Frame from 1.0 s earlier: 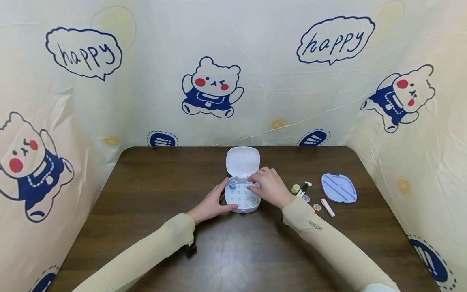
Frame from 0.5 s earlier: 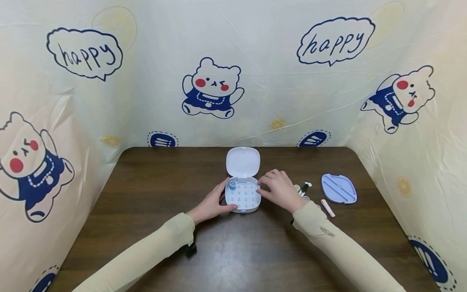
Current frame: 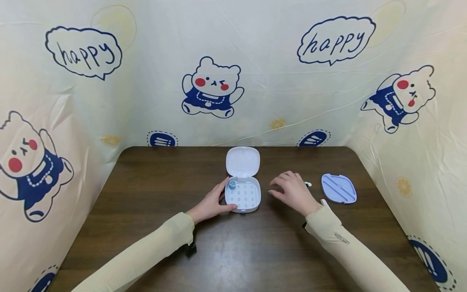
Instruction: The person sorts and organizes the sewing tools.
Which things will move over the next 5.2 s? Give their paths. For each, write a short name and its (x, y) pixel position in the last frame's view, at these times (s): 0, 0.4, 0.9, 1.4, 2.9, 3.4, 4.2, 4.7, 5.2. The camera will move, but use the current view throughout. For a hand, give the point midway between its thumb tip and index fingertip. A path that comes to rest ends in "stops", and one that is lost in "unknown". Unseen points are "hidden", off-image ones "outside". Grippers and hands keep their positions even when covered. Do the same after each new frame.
orange thread spool: (314, 210) (314, 210) (314, 210) (314, 210) (315, 209) (315, 209) (315, 205) (311, 203) (304, 201)
right hand: (264, 190) (274, 190) (286, 192) (295, 195) (307, 207) (309, 209) (309, 206) (305, 203) (298, 200)

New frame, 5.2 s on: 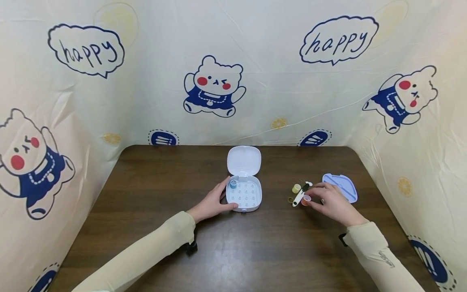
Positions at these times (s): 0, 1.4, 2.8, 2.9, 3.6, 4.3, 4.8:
orange thread spool: (306, 200) (284, 197) (266, 191) (264, 190) (254, 187) (246, 185) (242, 183)
right hand: (299, 200) (278, 198) (258, 192) (256, 191) (246, 188) (238, 185) (235, 184)

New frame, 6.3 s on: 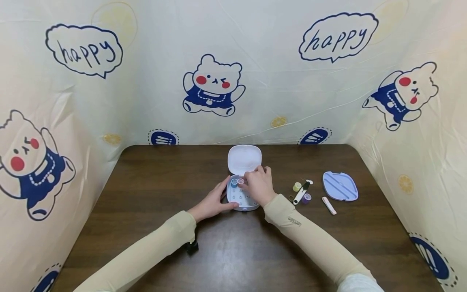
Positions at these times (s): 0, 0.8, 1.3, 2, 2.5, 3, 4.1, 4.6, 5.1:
right hand: (235, 183) (247, 183) (254, 184) (267, 186) (277, 187) (287, 190) (301, 197) stops

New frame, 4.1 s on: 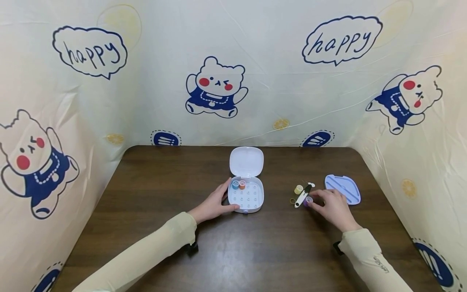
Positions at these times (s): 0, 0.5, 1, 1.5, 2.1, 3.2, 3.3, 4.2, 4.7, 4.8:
purple thread spool: (308, 201) (308, 201) (308, 201) (307, 201) (298, 199) (279, 191) (277, 190) (262, 184) (255, 184) (254, 184)
right hand: (303, 200) (303, 202) (302, 202) (302, 201) (293, 199) (273, 191) (271, 190) (255, 184) (249, 184) (248, 184)

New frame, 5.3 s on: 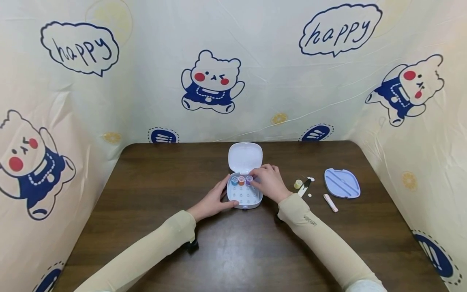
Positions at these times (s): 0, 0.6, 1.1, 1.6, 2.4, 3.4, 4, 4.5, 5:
right hand: (243, 180) (241, 182) (242, 182) (243, 182) (253, 180) (281, 183) (292, 182) stops

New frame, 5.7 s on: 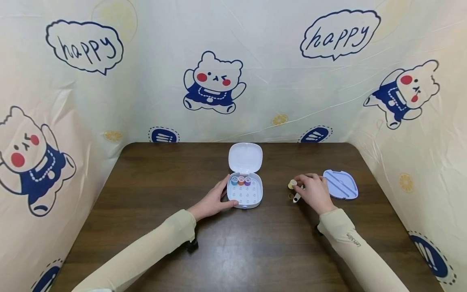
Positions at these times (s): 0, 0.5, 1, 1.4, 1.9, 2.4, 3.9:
yellow thread spool: (292, 184) (286, 184) (277, 182) (268, 180) (260, 179) (256, 179) (254, 181)
right hand: (289, 184) (282, 184) (271, 183) (263, 181) (255, 180) (250, 179) (247, 180)

